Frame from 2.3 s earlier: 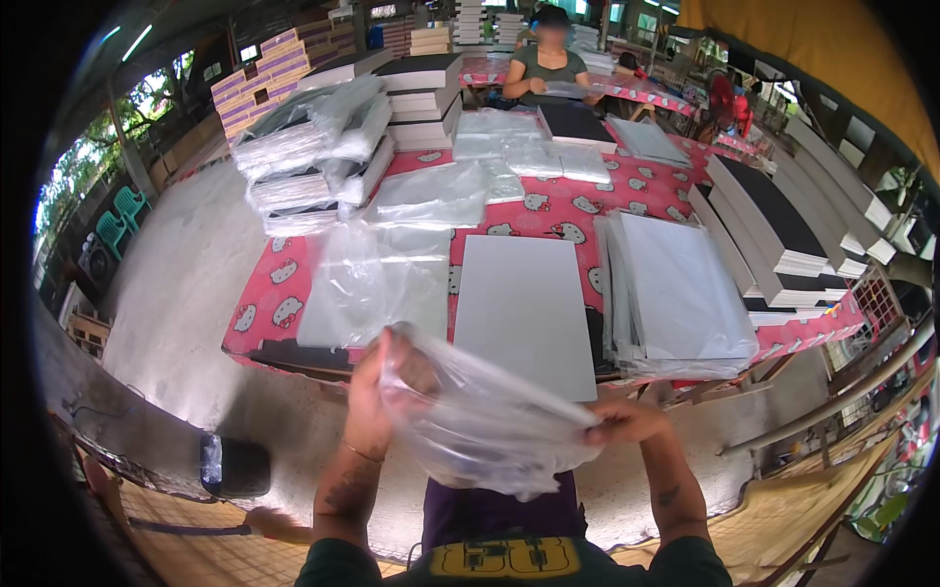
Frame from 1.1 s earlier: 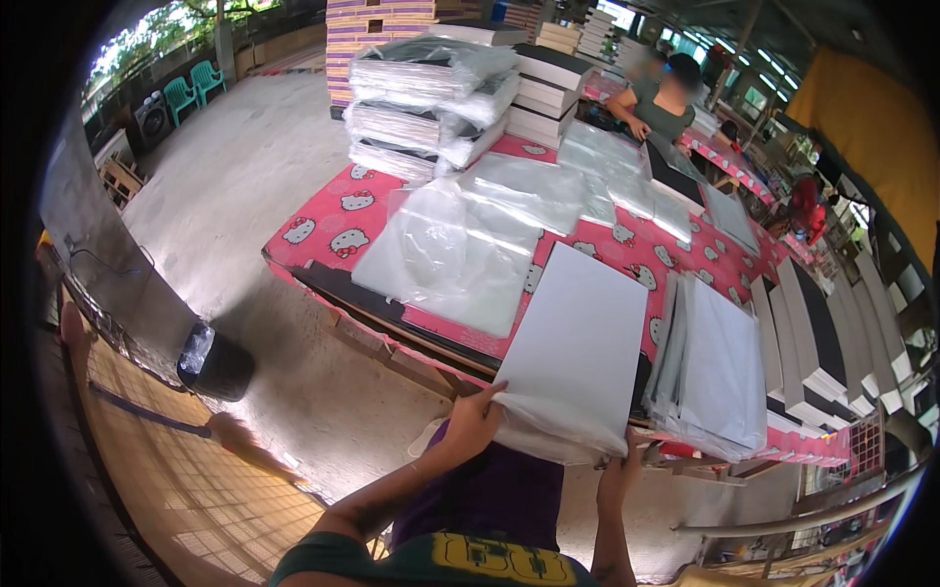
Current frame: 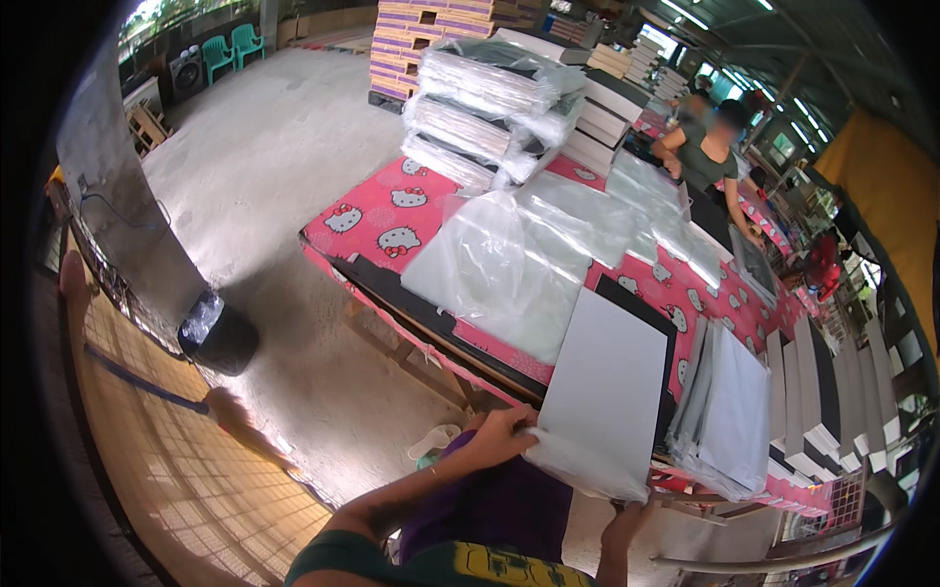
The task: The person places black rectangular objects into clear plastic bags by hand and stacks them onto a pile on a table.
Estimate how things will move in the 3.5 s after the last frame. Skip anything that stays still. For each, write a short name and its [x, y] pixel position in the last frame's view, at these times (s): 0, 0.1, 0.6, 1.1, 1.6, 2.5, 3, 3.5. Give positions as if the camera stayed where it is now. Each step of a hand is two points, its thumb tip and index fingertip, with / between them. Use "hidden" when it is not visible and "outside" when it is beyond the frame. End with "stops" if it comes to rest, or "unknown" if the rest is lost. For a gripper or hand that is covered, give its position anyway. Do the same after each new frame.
black and white board: [605, 390] [608, 398] [729, 368] [668, 295] [753, 296] [756, 419] stops
clear plastic bag: [587, 470] [588, 474] [715, 377] [665, 291] [754, 296] [756, 419] stops
clear plastic bag: [489, 252] [489, 252] [489, 252] [489, 252] [489, 252] [524, 318] [568, 388] [576, 402]
left hand: [534, 438]/[540, 422] [537, 445]/[548, 426] [603, 287]/[628, 272] [521, 317]/[535, 320] [660, 329]/[654, 307] [561, 317]/[545, 327] [605, 389]/[597, 391] [606, 380]/[603, 371]
right hand: [637, 497]/[648, 477] [646, 501]/[656, 488] [770, 433]/[775, 405] [666, 417]/[661, 407] [713, 446]/[700, 432] [743, 451]/[741, 442] [625, 409]/[620, 409] [627, 425]/[629, 424]

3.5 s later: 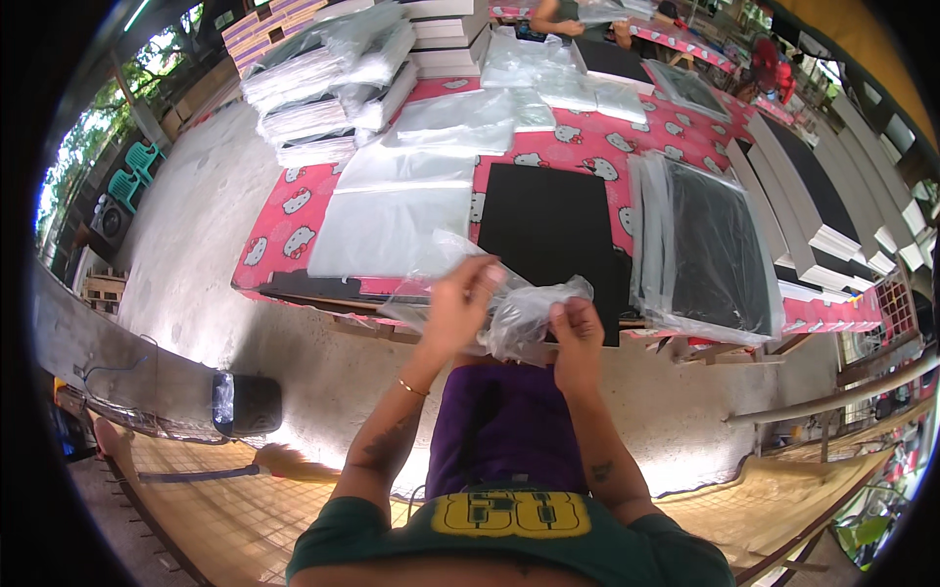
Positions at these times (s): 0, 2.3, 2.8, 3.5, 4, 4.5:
black and white board: [548, 235] [548, 235] [548, 235] [555, 266] [559, 163] [546, 172]
clear plastic bag: [499, 305] [528, 368] [505, 415] [539, 366] [559, 163] [542, 180]
left hand: [495, 272]/[494, 265] [457, 357]/[472, 346] [404, 359]/[437, 367] [454, 359]/[459, 331] [404, 178]/[412, 161] [446, 223]/[439, 208]
right hand: [559, 308]/[564, 305] [637, 394]/[614, 375] [595, 472]/[582, 468] [620, 363]/[626, 338] [698, 208]/[681, 186] [603, 261]/[592, 265]

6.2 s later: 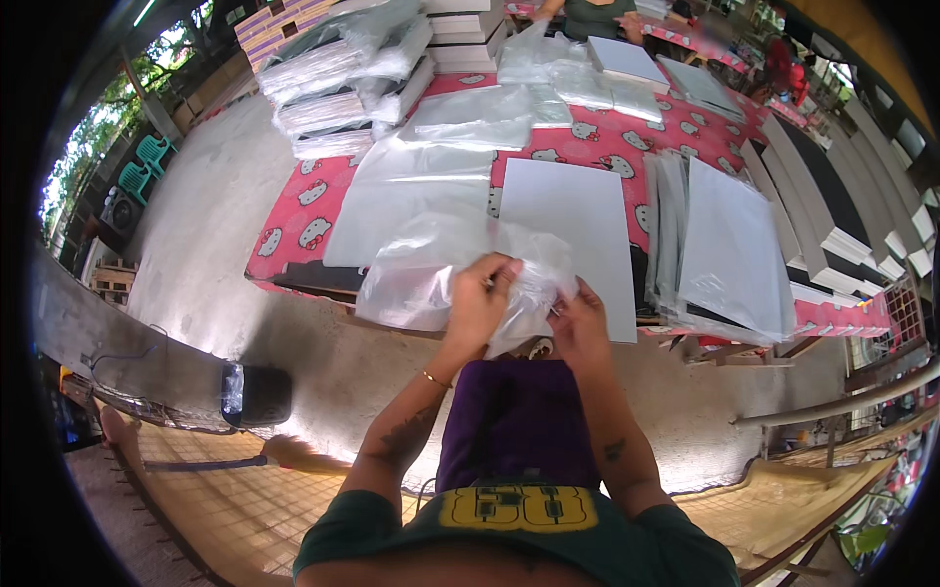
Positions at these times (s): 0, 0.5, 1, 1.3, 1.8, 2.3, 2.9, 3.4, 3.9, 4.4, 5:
black and white board: [573, 227] [573, 227] [573, 227] [573, 227] [573, 227] [573, 227] [573, 227] [573, 227] [573, 227] [573, 227] [571, 260]
clear plastic bag: [507, 279] [613, 291] [517, 272] [558, 277] [548, 308] [572, 260] [518, 375] [610, 352] [531, 348] [574, 402] [553, 356]
clear plastic bag: [419, 274] [383, 156] [385, 235] stops
left hand: [515, 267]/[516, 262] [407, 198]/[399, 192] [471, 232]/[467, 235] [527, 275]/[519, 274] [448, 297]/[461, 279] [471, 249]/[478, 245] [463, 281]/[477, 292] [531, 392]/[519, 393] [474, 292]/[491, 280] [474, 397]/[479, 398] [479, 337]/[484, 310]
right hand: [568, 280]/[559, 270] [683, 274]/[673, 260] [638, 303]/[618, 297] [572, 300]/[570, 301] [643, 308]/[639, 285] [680, 306]/[687, 293] [642, 394]/[627, 373] [687, 309]/[670, 312] [620, 392]/[594, 372] [652, 416]/[622, 398] [634, 359]/[634, 335]

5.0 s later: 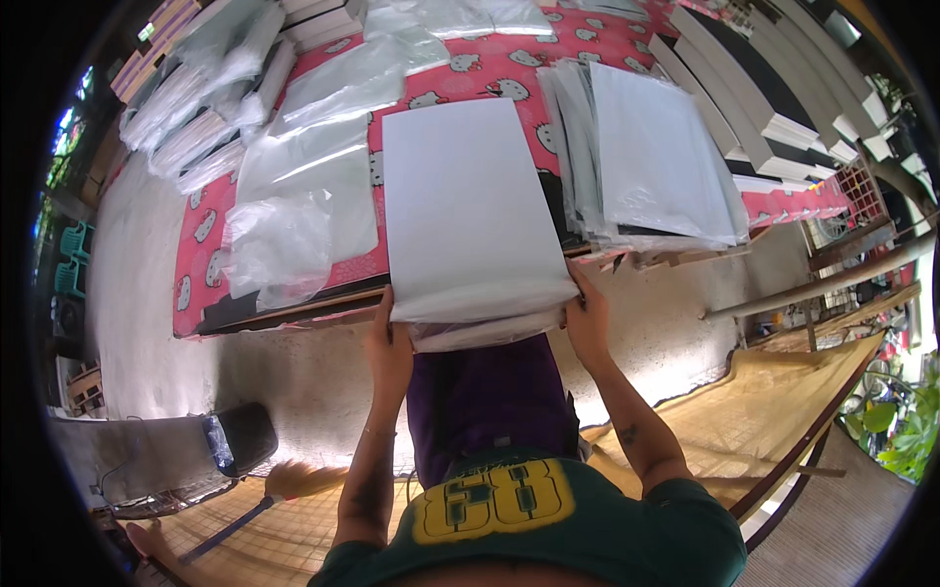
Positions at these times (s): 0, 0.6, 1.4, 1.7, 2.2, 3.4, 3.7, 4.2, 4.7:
black and white board: [470, 210] [444, 217] [434, 118] [450, 83] [442, 88] [669, 141] [663, 154] stops
clear plastic bag: [485, 316] [428, 331] [435, 146] [450, 88] [443, 103] [669, 141] [663, 154] stops
clear plastic bag: [279, 247] [279, 247] [279, 247] [279, 247] [279, 247] [292, 270] [299, 274] [305, 277] [360, 253]
left hand: [399, 322]/[395, 291] [345, 308]/[337, 286] [200, 217]/[230, 170] [335, 210]/[341, 194] [329, 170]/[339, 165] [289, 271]/[270, 252] [303, 291]/[295, 280] [275, 276]/[269, 270] [327, 227]/[324, 229]
right hand: [573, 296]/[567, 270] [515, 351]/[517, 303] [692, 118]/[650, 79] [575, 150]/[565, 144] [563, 145]/[545, 135] [715, 196]/[718, 198] [800, 241]/[758, 157] outside [433, 214]/[430, 192]

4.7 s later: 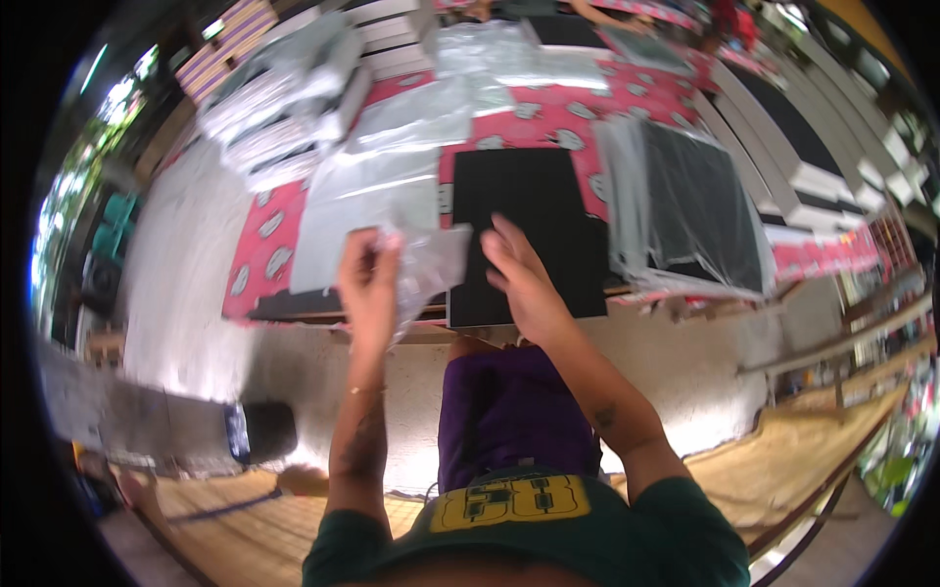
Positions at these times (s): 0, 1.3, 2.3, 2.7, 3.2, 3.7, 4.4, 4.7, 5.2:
clear plastic bag: [419, 271] [464, 278] [550, 329] [542, 335] [521, 351] [516, 373] [477, 153] [504, 121] [674, 165]
black and white board: [526, 227] [526, 227] [526, 227] [526, 227] [526, 227] [510, 298] [479, 153] [506, 121] [675, 165]
left hand: [395, 242]/[391, 244] [384, 233]/[389, 246] [468, 365]/[479, 323] [457, 366]/[470, 358] [440, 345]/[439, 330] [377, 360]/[380, 330] [415, 261]/[414, 261] [442, 214]/[445, 215] [444, 264]/[440, 262]
right hand: [488, 240]/[486, 224] [588, 269]/[558, 249] [666, 256]/[625, 255] [643, 303]/[620, 295] [604, 337]/[608, 308] [667, 344]/[657, 304] [571, 243]/[574, 234] [646, 227]/[634, 220] [743, 232]/[749, 240]

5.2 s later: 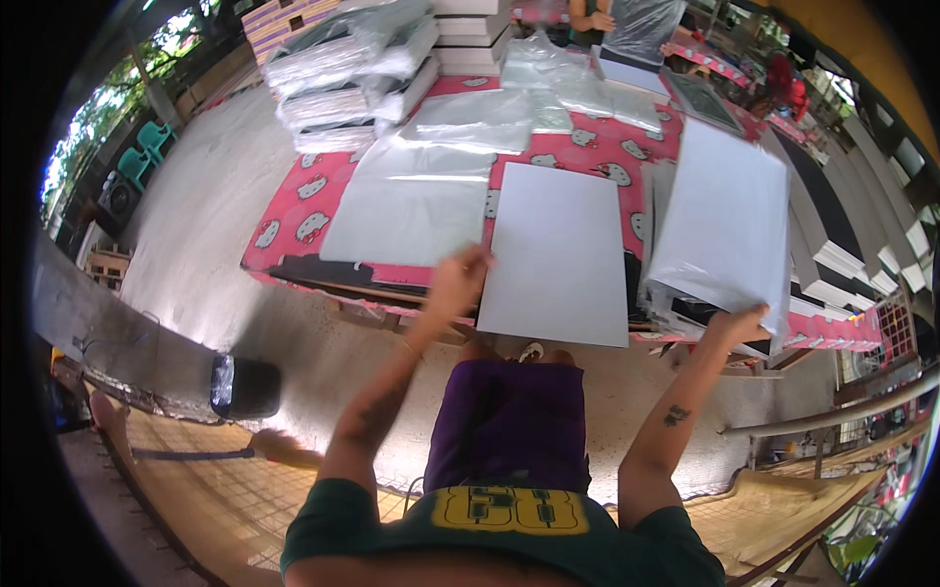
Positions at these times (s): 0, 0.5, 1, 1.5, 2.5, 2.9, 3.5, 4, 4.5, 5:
clear plastic bag: [723, 223] [719, 251] stops
black and white board: [723, 223] [719, 251] stops
black and white board: [557, 252] [557, 252] [557, 252] [557, 252] [557, 252] [557, 252] [575, 252] [578, 288] [588, 152] [588, 168]
clear plastic bag: hidden [436, 230] [493, 274] [535, 297] [522, 372] [542, 367] [560, 351] [546, 400] [577, 155] [573, 165]
left hand: [492, 263]/[488, 260] [468, 230]/[472, 233] [513, 267]/[506, 268] [454, 283]/[450, 277] [451, 348]/[466, 340] [468, 346]/[474, 321] [489, 341]/[489, 311] [464, 380]/[462, 369] [446, 180]/[457, 169] [478, 225]/[480, 212]
right hand: [769, 299]/[772, 307] [584, 301]/[569, 283] [556, 293]/[558, 298] [620, 313]/[604, 287] [621, 400]/[604, 395] [616, 374]/[625, 349] [634, 344]/[651, 322] [626, 396]/[637, 381] [681, 224]/[667, 210] [627, 254]/[632, 236]

